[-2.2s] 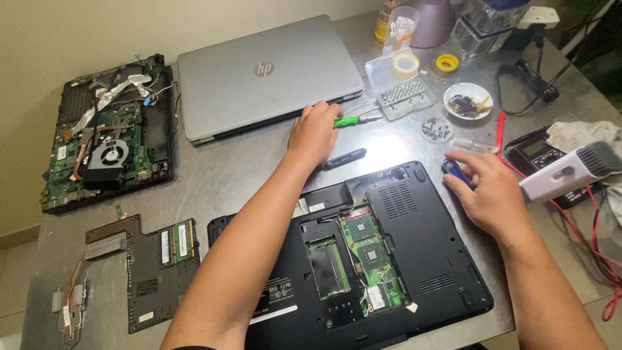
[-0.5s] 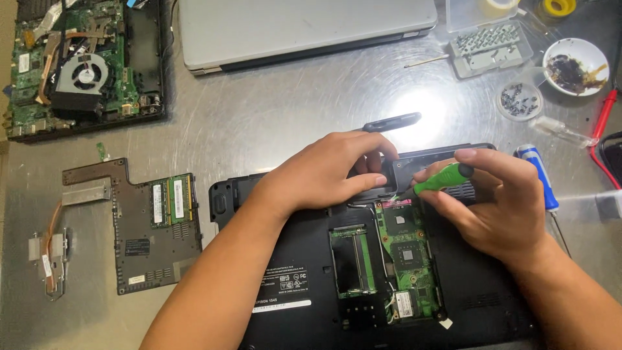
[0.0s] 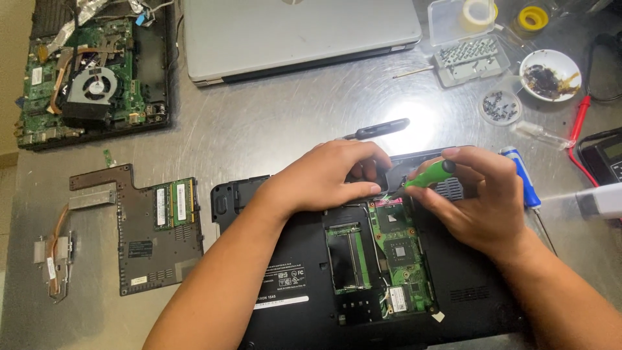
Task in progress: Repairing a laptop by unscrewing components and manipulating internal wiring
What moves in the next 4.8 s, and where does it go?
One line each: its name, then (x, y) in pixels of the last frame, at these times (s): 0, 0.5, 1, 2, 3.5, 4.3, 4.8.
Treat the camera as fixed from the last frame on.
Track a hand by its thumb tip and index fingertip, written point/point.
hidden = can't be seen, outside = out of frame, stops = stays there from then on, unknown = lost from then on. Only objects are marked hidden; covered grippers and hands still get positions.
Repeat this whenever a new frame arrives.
green-handled screwdriver: (428, 176) (418, 179) (417, 181) (416, 181) (415, 189) (412, 185) (417, 185)
left hand: (376, 192)/(387, 172) (383, 190)/(394, 169) (396, 181)/(418, 164) (397, 194)/(403, 169) (399, 193)/(404, 170) (401, 184)/(405, 177) (413, 193)/(420, 176)
right hand: (413, 194)/(456, 158) (403, 189)/(435, 152) (401, 189)/(436, 153) (403, 189)/(422, 156) (413, 192)/(424, 167) (415, 185)/(426, 180) (426, 175)/(433, 178)

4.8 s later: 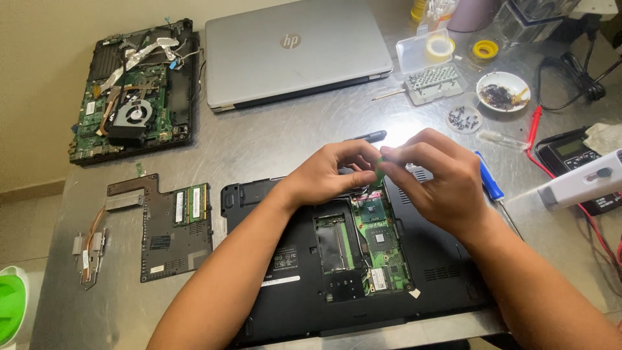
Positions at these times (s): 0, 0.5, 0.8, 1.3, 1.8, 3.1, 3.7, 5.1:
left hand: (379, 178)/(385, 165) (361, 166)/(375, 128) (297, 100)/(352, 106) (311, 112)/(371, 122) (373, 181)/(385, 133) (350, 135)/(358, 109) (335, 124)/(335, 103) (279, 102)/(337, 91)

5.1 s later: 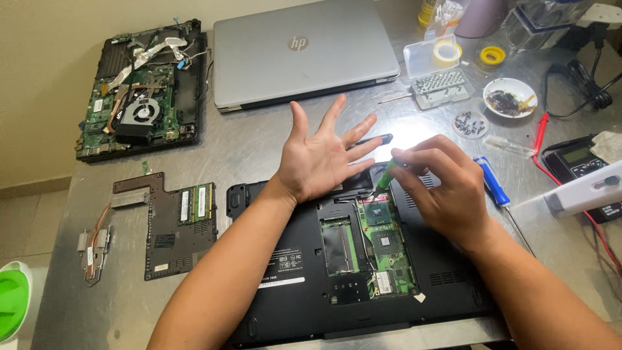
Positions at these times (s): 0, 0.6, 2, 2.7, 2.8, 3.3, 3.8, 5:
left hand: (287, 103)/(344, 93) (280, 103)/(341, 91) (280, 101)/(343, 92) (289, 100)/(351, 98) (288, 100)/(352, 98) (290, 102)/(353, 99) (389, 185)/(396, 171) (388, 189)/(385, 172)
right hand: (389, 163)/(396, 159) (388, 162)/(395, 159) (390, 165)/(395, 158) (386, 166)/(395, 159) (387, 167)/(395, 159) (386, 168)/(395, 164) (392, 169)/(399, 161) (386, 160)/(380, 158)

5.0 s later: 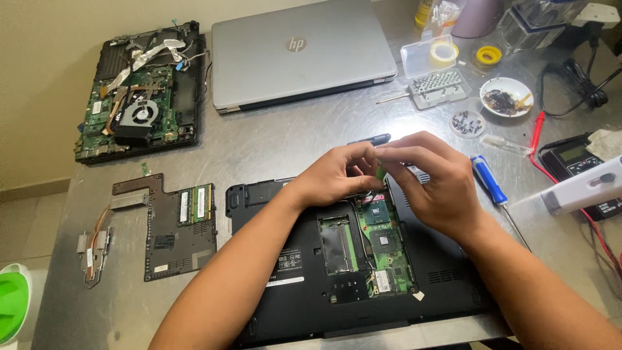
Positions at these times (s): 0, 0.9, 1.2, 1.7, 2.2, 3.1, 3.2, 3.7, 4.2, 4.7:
right hand: (382, 157)/(377, 155) (386, 163)/(387, 143) (385, 165)/(382, 146) (382, 170)/(381, 150) (379, 165)/(388, 157) (378, 171)/(385, 161) (374, 171)/(386, 163) (371, 186)/(396, 163) (373, 180)/(388, 163) (373, 184)/(391, 165)

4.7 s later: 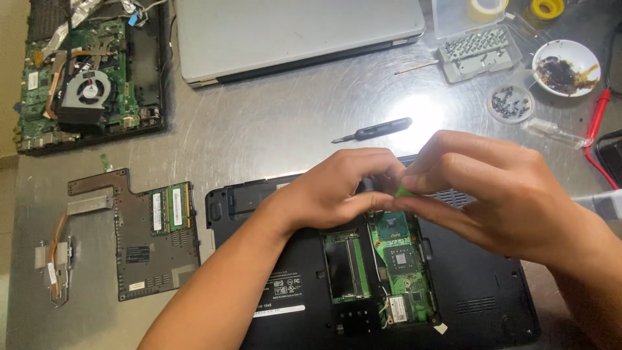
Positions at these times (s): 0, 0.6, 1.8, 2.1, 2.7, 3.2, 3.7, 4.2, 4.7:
green-handled screwdriver: (402, 192) (406, 184) (407, 185) (405, 192) (371, 127) (371, 130) (374, 130) (371, 134) (337, 112)
left hand: (397, 205)/(399, 192) (397, 203)/(395, 192) (397, 202)/(397, 194) (399, 210)/(403, 195) (375, 153)/(373, 133) (374, 154)/(371, 135) (376, 157)/(373, 141) (371, 148)/(368, 137) (357, 125)/(341, 106)
right hand: (399, 213)/(427, 191) (402, 199)/(433, 185) (393, 204)/(428, 182) (401, 208)/(421, 191) (416, 233)/(419, 209) (401, 247)/(402, 219) (393, 239)/(425, 250) (511, 206)/(546, 210) (532, 197)/(550, 187)

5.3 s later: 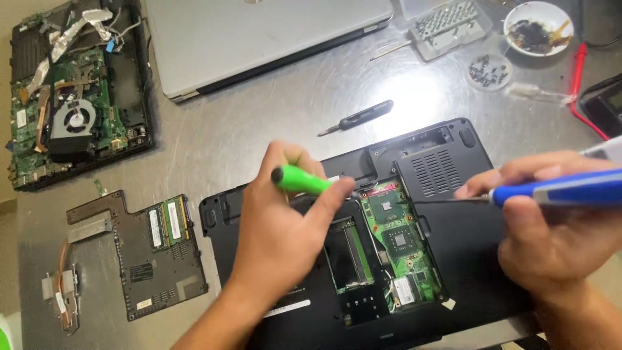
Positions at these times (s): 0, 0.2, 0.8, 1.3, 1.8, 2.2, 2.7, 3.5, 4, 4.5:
green-handled screwdriver: (311, 184) (324, 213) (345, 215) (347, 218) stops
blue-handled screwdriver: (535, 193) (519, 223) (508, 216) (518, 197) (525, 183) (533, 175) (535, 176) (536, 176) (588, 167) (524, 177)
left hand: (350, 182)/(315, 181) (358, 204)/(325, 206) (373, 213)/(343, 212) (375, 216)/(346, 214) stops
right hand: (514, 198)/(553, 180) (509, 227)/(554, 213) (470, 212)/(519, 200) (494, 197)/(535, 180) (502, 182)/(538, 169) (511, 171)/(545, 160) (515, 173)/(543, 161) (521, 174)/(529, 166) (603, 174)/(580, 151) (536, 191)/(508, 181)

